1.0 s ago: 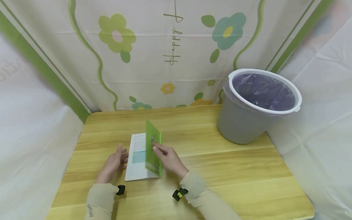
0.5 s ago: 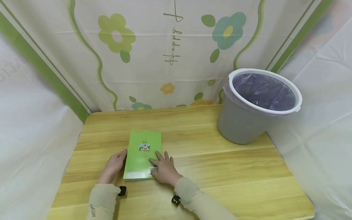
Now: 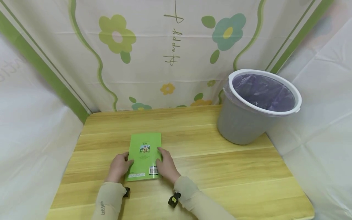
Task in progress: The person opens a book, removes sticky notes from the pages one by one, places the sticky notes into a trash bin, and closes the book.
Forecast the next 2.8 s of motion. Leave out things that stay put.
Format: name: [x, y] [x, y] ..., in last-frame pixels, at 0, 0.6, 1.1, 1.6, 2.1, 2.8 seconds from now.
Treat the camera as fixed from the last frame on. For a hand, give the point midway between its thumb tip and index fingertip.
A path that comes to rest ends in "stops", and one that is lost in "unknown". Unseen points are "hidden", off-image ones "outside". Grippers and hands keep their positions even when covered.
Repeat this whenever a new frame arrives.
green paperback book: [144, 156] [145, 156] [147, 155] [160, 145] [184, 135] [195, 131]
left hand: [128, 158] [130, 160] [133, 162] [134, 159] [135, 156] [136, 154]
right hand: [157, 154] [154, 163] [156, 161] [169, 151] [194, 138] [190, 139]

